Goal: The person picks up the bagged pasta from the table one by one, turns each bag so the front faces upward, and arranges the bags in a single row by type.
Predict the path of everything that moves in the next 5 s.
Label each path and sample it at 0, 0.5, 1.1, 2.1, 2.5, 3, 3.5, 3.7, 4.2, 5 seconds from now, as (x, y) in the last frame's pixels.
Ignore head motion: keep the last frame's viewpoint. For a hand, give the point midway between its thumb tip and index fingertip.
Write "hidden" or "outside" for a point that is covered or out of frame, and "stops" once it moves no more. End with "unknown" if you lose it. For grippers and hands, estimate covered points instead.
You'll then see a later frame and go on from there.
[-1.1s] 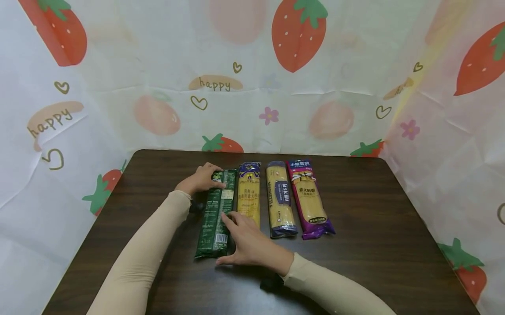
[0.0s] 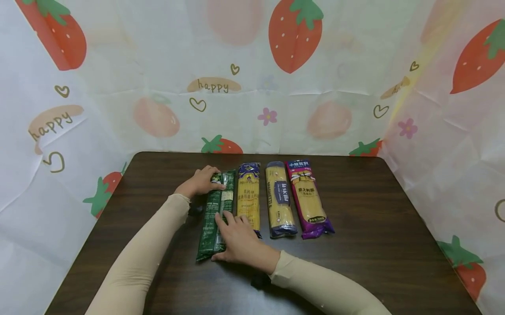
green spaghetti bag with red label: (216, 215) (217, 216) (223, 209) (236, 204) (238, 201) (237, 197) (237, 196) (236, 195) (235, 194) (234, 200)
left hand: (222, 178) (221, 177) (220, 171) (227, 164) (221, 157) (224, 164) (224, 164) (223, 163) (222, 160) (223, 165)
right hand: (213, 230) (213, 231) (222, 227) (240, 223) (243, 221) (243, 217) (241, 214) stops

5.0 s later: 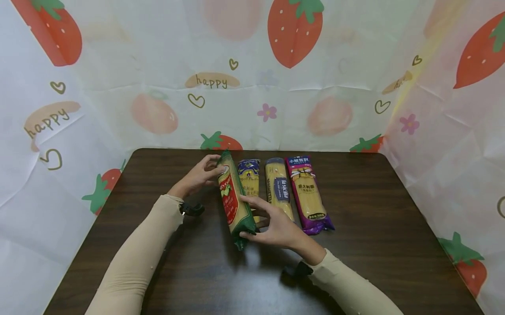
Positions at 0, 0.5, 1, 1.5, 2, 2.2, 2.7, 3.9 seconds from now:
green spaghetti bag with red label: (234, 197) (233, 197) (231, 197) (226, 200) (217, 198) stops
right hand: (239, 211) (241, 209) (242, 212) (236, 215) (223, 213) (222, 210) (220, 208) (217, 214)

